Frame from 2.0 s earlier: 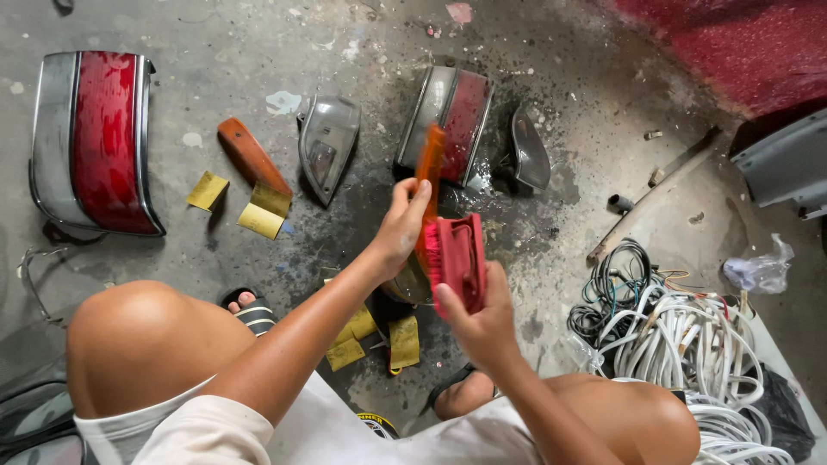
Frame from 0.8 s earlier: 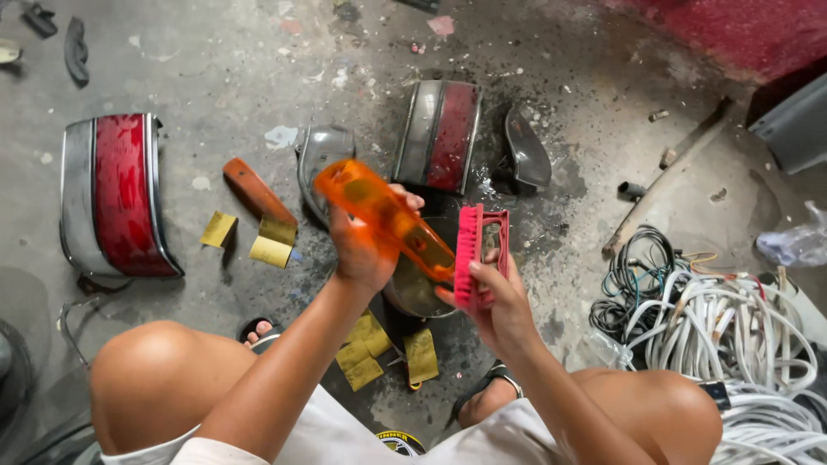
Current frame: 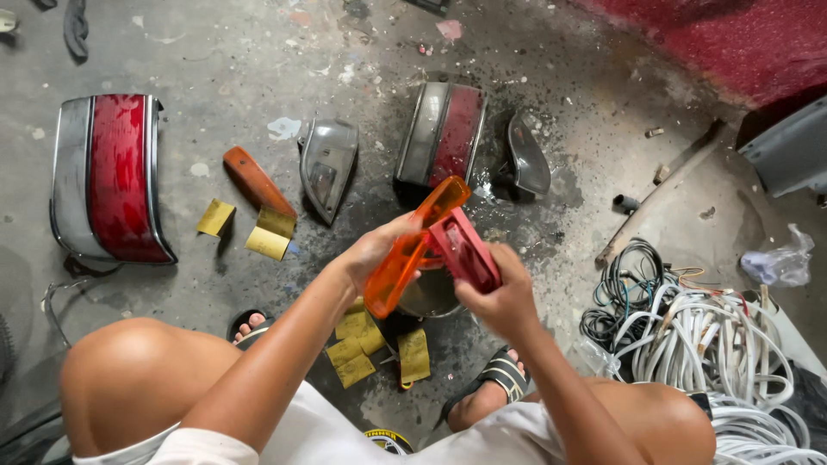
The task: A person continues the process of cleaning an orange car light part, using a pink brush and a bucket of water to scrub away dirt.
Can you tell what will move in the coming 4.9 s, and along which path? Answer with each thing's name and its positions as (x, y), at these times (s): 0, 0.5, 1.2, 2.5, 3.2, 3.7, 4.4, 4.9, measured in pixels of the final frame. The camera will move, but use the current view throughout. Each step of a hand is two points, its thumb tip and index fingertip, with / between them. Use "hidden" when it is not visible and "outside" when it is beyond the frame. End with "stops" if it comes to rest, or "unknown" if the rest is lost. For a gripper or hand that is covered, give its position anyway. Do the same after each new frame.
orange car light lens: (413, 245) (416, 256) (420, 261) (422, 247) (419, 251) (417, 249) (415, 247) (418, 259)
pink scrub brush: (464, 251) (485, 228) (462, 252) (437, 282) (446, 267) (445, 266) (439, 274) (483, 227)
left hand: (423, 229)/(435, 212) (425, 226)/(442, 223) (426, 228)/(437, 223) (429, 213)/(436, 210) (430, 217)/(436, 214) (431, 218)/(437, 218) (426, 224)/(433, 224) (417, 231)/(423, 234)
right hand: (450, 288)/(465, 260) (475, 249)/(492, 237) (443, 275)/(464, 266) (426, 310)/(440, 280) (427, 295)/(444, 275) (431, 299)/(443, 273) (430, 311)/(439, 282) (480, 243)/(480, 225)

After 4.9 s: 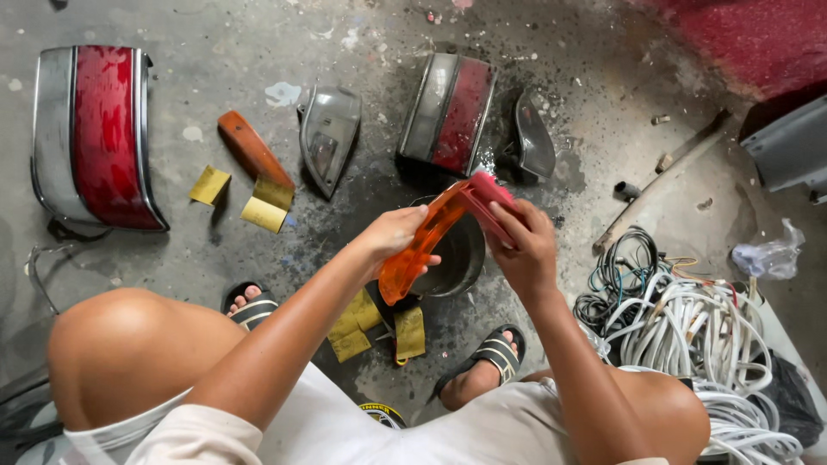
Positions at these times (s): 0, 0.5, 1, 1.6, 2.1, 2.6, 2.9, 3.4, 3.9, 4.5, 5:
orange car light lens: (424, 238) (415, 241) (407, 231) (397, 209) (414, 242) (407, 252) (411, 254) (418, 245) (417, 250) (416, 244) (411, 256)
pink scrub brush: (494, 208) (485, 215) (475, 235) (438, 258) (492, 228) (472, 241) (477, 236) (492, 250) (481, 244) (483, 235) (478, 242)
left hand: (425, 209)/(430, 213) (414, 211)/(422, 217) (430, 212)/(419, 214) (422, 216)/(413, 177) (450, 248)/(440, 201) (446, 259)/(435, 214) (443, 254)/(435, 216) (447, 249)/(428, 204) (443, 252)/(428, 206) (442, 254)/(428, 202) (442, 262)/(429, 215)
right hand: (489, 224)/(492, 205) (470, 236)/(485, 214) (476, 236)/(489, 222) (419, 260)/(432, 241) (472, 255)/(485, 221) (457, 267)/(468, 244) (463, 259)/(479, 247) (517, 239)/(485, 241) (473, 263)/(488, 222) (473, 254)/(494, 227) (467, 263)/(483, 241)

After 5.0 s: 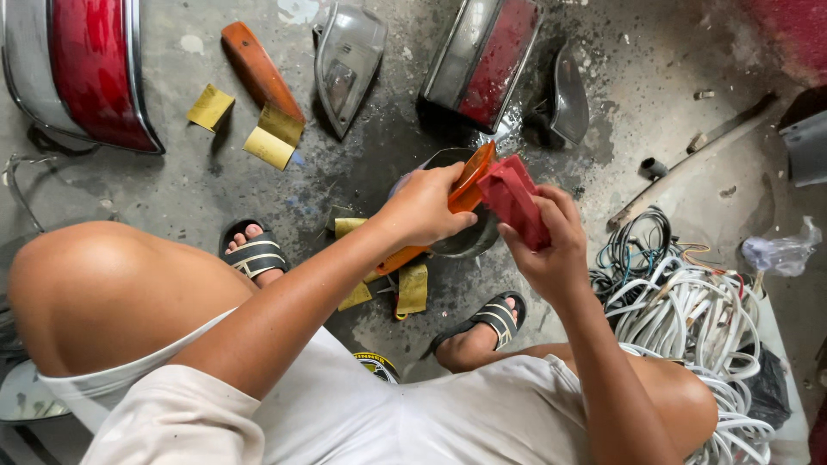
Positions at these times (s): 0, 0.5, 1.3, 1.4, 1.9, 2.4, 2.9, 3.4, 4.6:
orange car light lens: (439, 211) (440, 214) (437, 194) (443, 198) (425, 200) (425, 213) (429, 212) (434, 208) (422, 212)
pink scrub brush: (514, 203) (516, 200) (529, 196) (531, 196) (540, 193) (510, 195) (509, 201) (527, 188) (516, 194)
left hand: (474, 220)/(463, 166) (476, 222)/(469, 176) (469, 218)/(470, 157) (471, 225)/(478, 162) (465, 206)/(462, 169) (463, 218)/(457, 179) (470, 221)/(466, 183) (467, 216)/(462, 180) (467, 220)/(471, 178)
right hand: (498, 225)/(521, 202) (501, 221)/(522, 201) (429, 216)/(446, 192) (423, 216)/(437, 194) (514, 222)/(540, 197) (493, 220)/(517, 198) (487, 226)/(512, 203) (509, 212)/(532, 197) (501, 219)/(532, 221)

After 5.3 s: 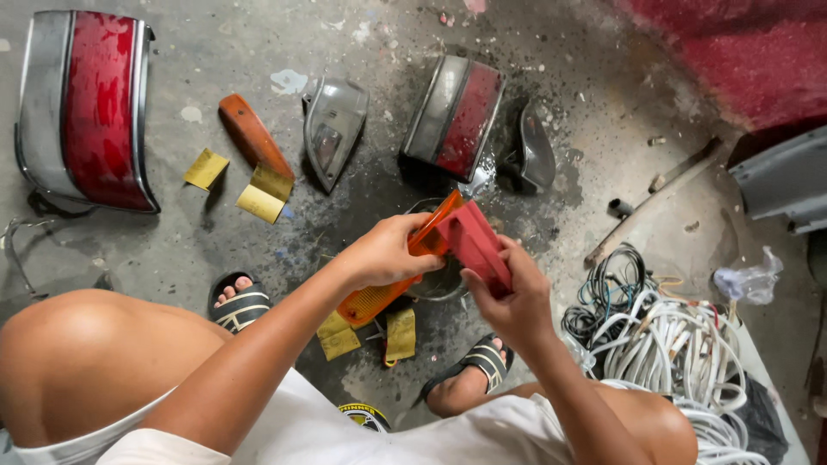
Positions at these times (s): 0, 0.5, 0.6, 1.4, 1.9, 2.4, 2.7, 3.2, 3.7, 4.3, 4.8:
orange car light lens: (403, 258) (412, 257) (415, 256) (416, 259) (393, 206) (417, 188) (464, 183) (478, 183) (481, 250) (433, 223) (439, 238)
pink scrub brush: (476, 248) (515, 223) (518, 233) (499, 221) (426, 261) (476, 243) (473, 261) (487, 257) (541, 224) (482, 236) (477, 250)
left hand: (441, 261)/(443, 232) (453, 267)/(454, 225) (456, 264)/(458, 220) (452, 283)/(453, 219) (395, 181)/(419, 146) (419, 159)/(432, 137) (463, 171)/(458, 145) (481, 192)/(472, 166) (502, 252)/(506, 222) (468, 216)/(451, 181) (451, 196)/(455, 205)
right hand: (459, 276)/(492, 265) (485, 246)/(513, 230) (496, 256)/(522, 255) (490, 236)/(505, 245) (416, 265)/(431, 255) (465, 260)/(482, 230) (450, 283)/(465, 247) (466, 253)/(470, 251) (547, 229)/(539, 256) (479, 231)/(476, 242) (455, 248)/(465, 246)

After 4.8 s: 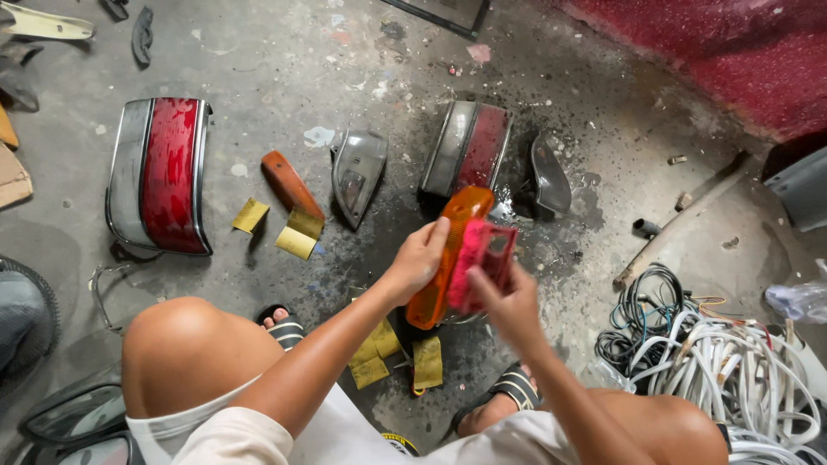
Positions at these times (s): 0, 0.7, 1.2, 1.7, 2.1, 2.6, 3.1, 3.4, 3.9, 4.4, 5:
orange car light lens: (447, 257) (362, 228) (330, 260) stops
dirty orange car light lens: (292, 186) (292, 186) (292, 186) (288, 181) (311, 200) (387, 288) (428, 290) (438, 290) (437, 278) (441, 263) (442, 261)
pink scrub brush: (481, 265) (477, 284) (465, 285) (465, 288) (453, 285) (443, 300) (492, 282) (463, 300) (448, 301) (452, 297) (472, 272)
left hand: (455, 218)/(462, 227) (374, 215)/(351, 217) (334, 232)/(312, 237) (310, 188)/(266, 183) (304, 198)/(314, 198) (372, 282)/(390, 284) (419, 287)/(416, 271) (428, 281)/(438, 273) (421, 278)/(428, 267) (424, 260)/(431, 250) (436, 259)/(443, 248)
right hand: (460, 263)/(471, 262) (459, 295)/(475, 285) (455, 291)/(465, 289) (455, 290)/(463, 286) (440, 290)/(458, 285) (426, 306)/(441, 293) (486, 305)/(498, 291) (464, 333)/(470, 307) (449, 331)/(451, 309) (452, 325)/(456, 301) (463, 295)/(473, 275)

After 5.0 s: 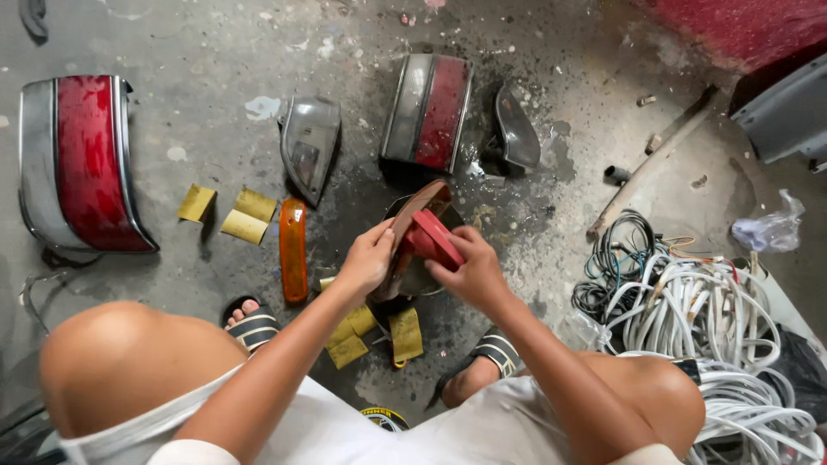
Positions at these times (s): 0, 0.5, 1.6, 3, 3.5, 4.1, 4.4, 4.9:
dirty orange car light lens: (403, 232) (402, 239) (392, 234) (389, 251) (396, 220) (398, 215) (396, 222) (378, 222)
pink scrub brush: (434, 242) (434, 244) (432, 259) (413, 261) (423, 232) (413, 237) (429, 230) (431, 231)
left hand: (395, 232)/(403, 219) (396, 235)/(403, 222) (381, 229)/(376, 223) (381, 263)/(374, 244) (396, 238)/(382, 203) (389, 220)/(389, 211) (388, 226)/(387, 219) (382, 221)/(385, 213)
right hand: (427, 267)/(436, 244) (426, 268)/(441, 252) (430, 286)/(435, 251) (410, 278)/(413, 253) (417, 256)/(431, 225) (407, 265)/(418, 237) (422, 257)/(434, 232) (422, 250)/(436, 232)

